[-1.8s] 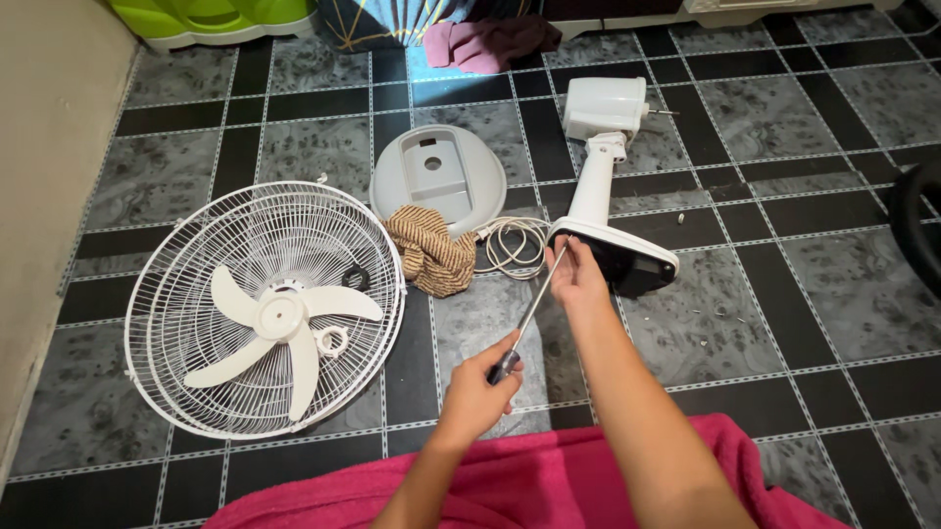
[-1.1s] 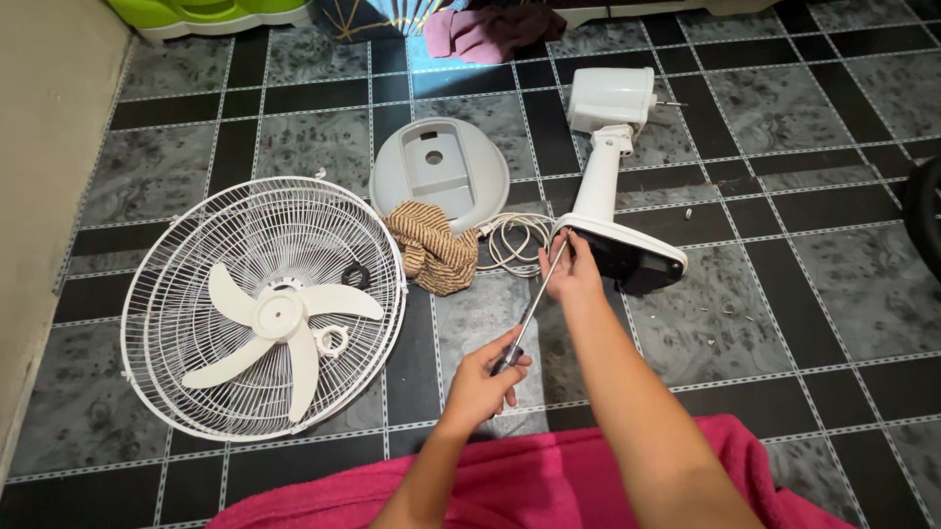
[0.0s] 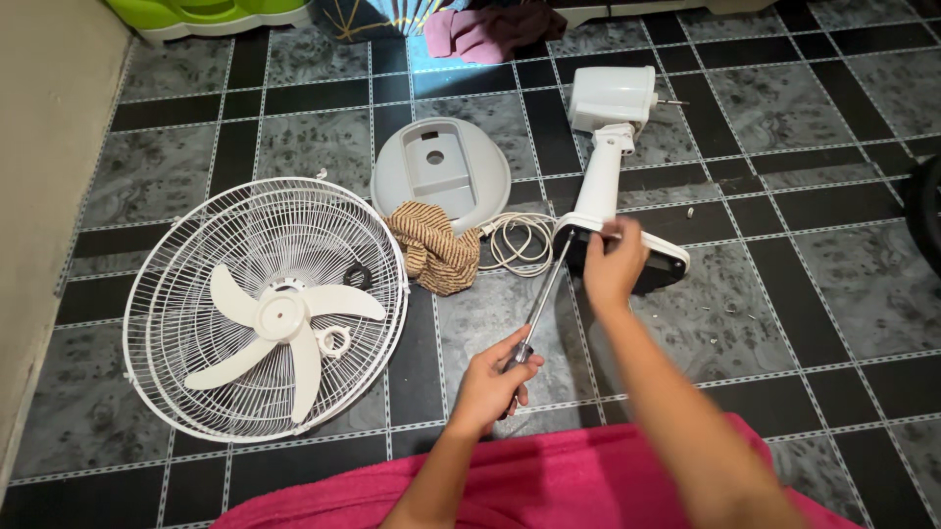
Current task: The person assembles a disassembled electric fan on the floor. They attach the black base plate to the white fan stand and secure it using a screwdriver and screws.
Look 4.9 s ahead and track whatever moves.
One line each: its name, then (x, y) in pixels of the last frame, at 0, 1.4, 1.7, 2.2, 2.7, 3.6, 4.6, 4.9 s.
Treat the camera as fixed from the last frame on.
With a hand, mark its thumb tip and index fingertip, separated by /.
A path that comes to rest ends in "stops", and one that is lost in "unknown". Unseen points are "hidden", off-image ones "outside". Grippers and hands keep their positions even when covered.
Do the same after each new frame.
left hand: (532, 369)/(526, 327) (531, 360)/(518, 344) (535, 355)/(553, 351) (539, 365)/(521, 334) stops
right hand: (596, 241)/(609, 227) (581, 227)/(581, 212) (578, 231)/(580, 214) (576, 232)/(581, 213) (575, 232)/(579, 214) (577, 233)/(581, 214) (576, 240)/(582, 212) (575, 240)/(582, 211)

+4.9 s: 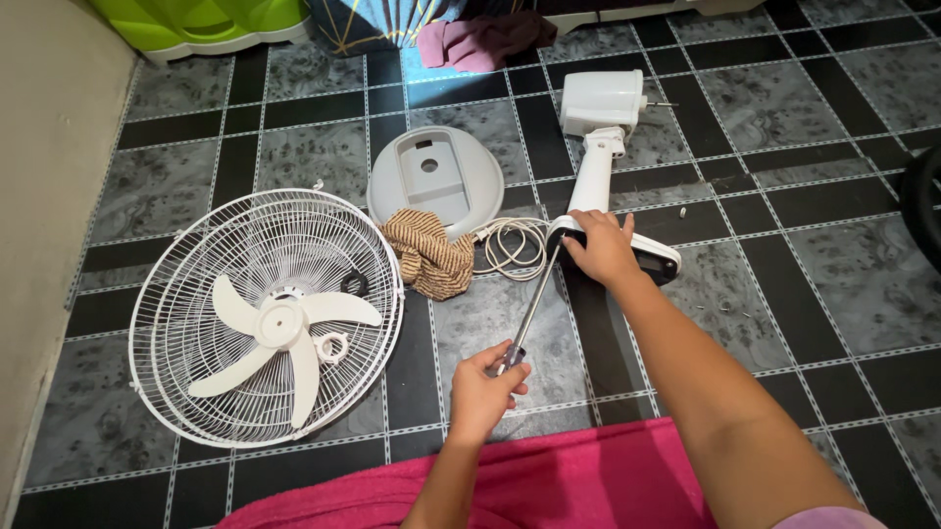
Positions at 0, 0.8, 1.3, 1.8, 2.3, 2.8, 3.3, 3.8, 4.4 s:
long screwdriver with dark handle: (525, 320) (522, 321) (522, 322) (523, 323) (523, 325) (528, 322) (546, 334) (559, 324) (540, 319)
left hand: (525, 367)/(510, 342) (519, 368)/(501, 336) (520, 366)/(503, 335) (523, 370)/(506, 339) (522, 368)/(505, 338) (520, 355)/(516, 346) (543, 350)/(550, 348) (577, 365)/(560, 340) (538, 361)/(528, 324)

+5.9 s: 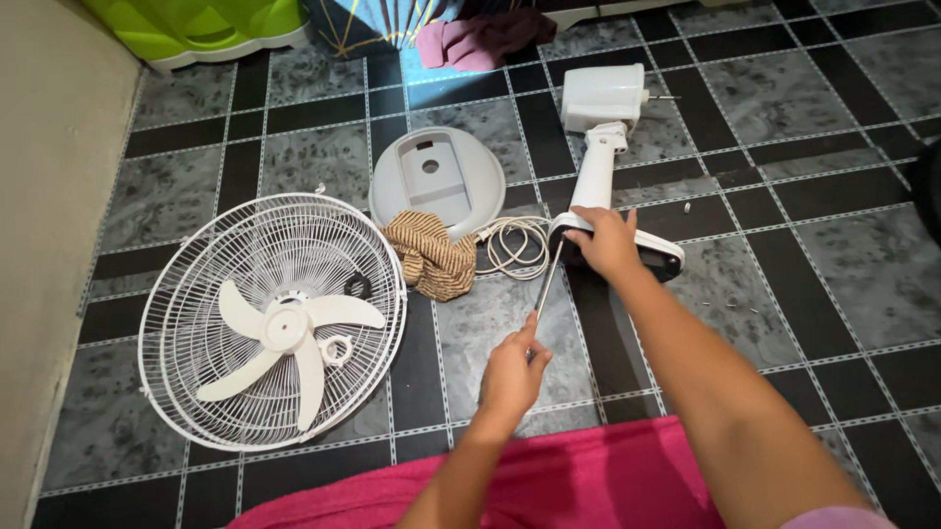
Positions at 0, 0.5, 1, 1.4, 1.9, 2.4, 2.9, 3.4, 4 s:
left hand: (548, 353)/(535, 311) (542, 345)/(528, 306) (530, 374)/(539, 384) (517, 366)/(549, 368) (511, 355)/(541, 352) (505, 347)/(517, 341) (514, 346)/(506, 325) (530, 354)/(522, 340) (533, 363)/(529, 352)
right hand: (566, 234)/(573, 209) (544, 276)/(541, 285) (553, 271)/(542, 277) (551, 275)/(543, 273) (576, 234)/(579, 205) (581, 232)/(581, 207) (583, 234)/(582, 207) (586, 236)/(584, 210) (580, 241)/(582, 215)

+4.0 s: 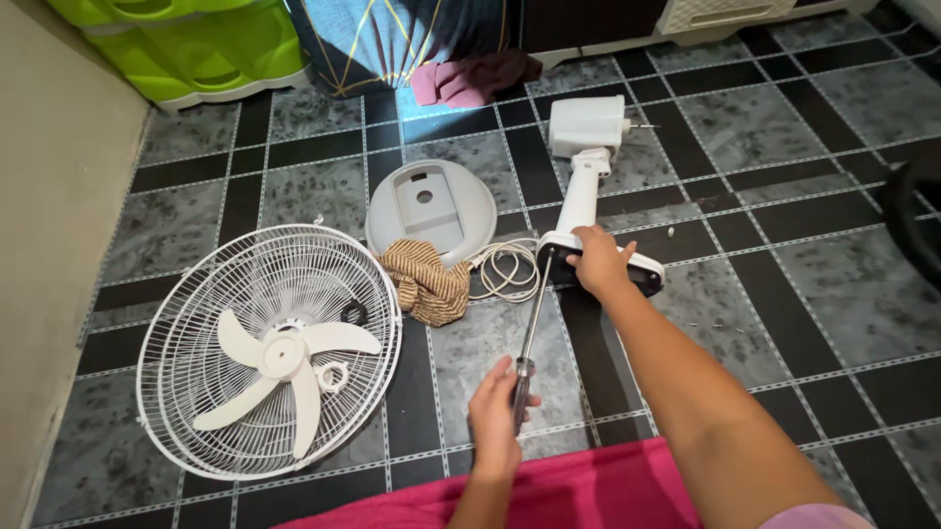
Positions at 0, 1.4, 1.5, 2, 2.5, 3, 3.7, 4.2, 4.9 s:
left hand: (528, 377)/(525, 366) (529, 385)/(531, 370) (538, 385)/(524, 358) (540, 389)/(526, 357) (533, 376)/(542, 359) (507, 372)/(528, 357) (534, 381)/(525, 356) (533, 381)/(525, 357) (514, 374)/(536, 380)

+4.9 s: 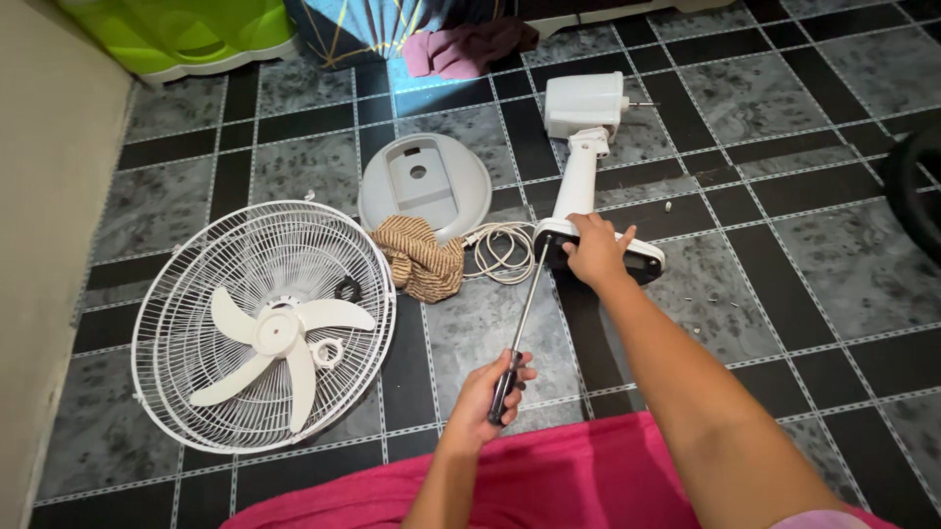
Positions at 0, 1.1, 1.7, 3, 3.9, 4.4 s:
left hand: (503, 350)/(526, 356) (539, 364)/(530, 336) (532, 368)/(522, 343) (527, 355)/(521, 330) (516, 353)/(512, 329) (528, 359)/(516, 340)

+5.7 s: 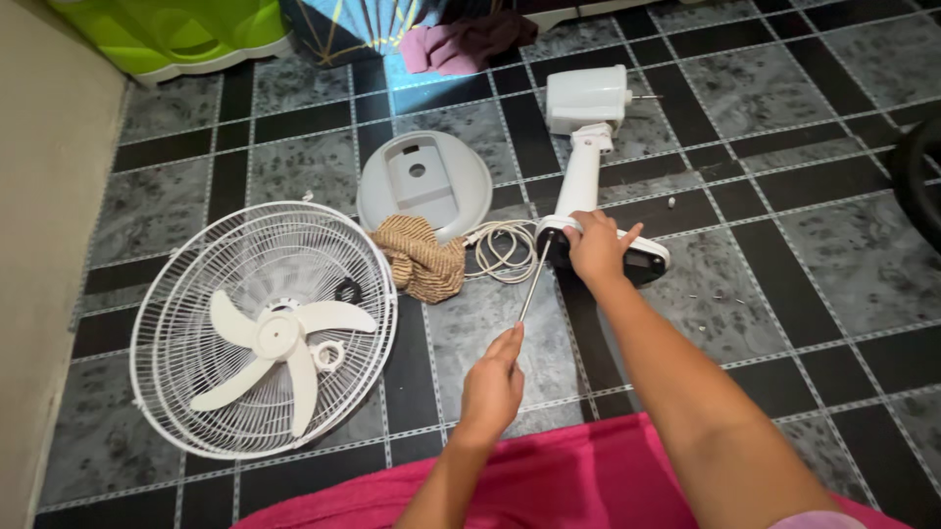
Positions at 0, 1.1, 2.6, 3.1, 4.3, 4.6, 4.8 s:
long screwdriver with dark handle: (519, 325) (520, 322) (630, 358) (634, 363) (637, 364) (630, 350) (638, 362)
left hand: (521, 363)/(517, 321) (511, 324)/(525, 300) (645, 381)/(638, 336) (650, 383)/(641, 341) (637, 369)/(638, 341) (633, 371)/(633, 333) (649, 371)/(641, 347)
right hand: (568, 232)/(571, 221) (567, 231)/(571, 219) (667, 263)/(660, 245) stops

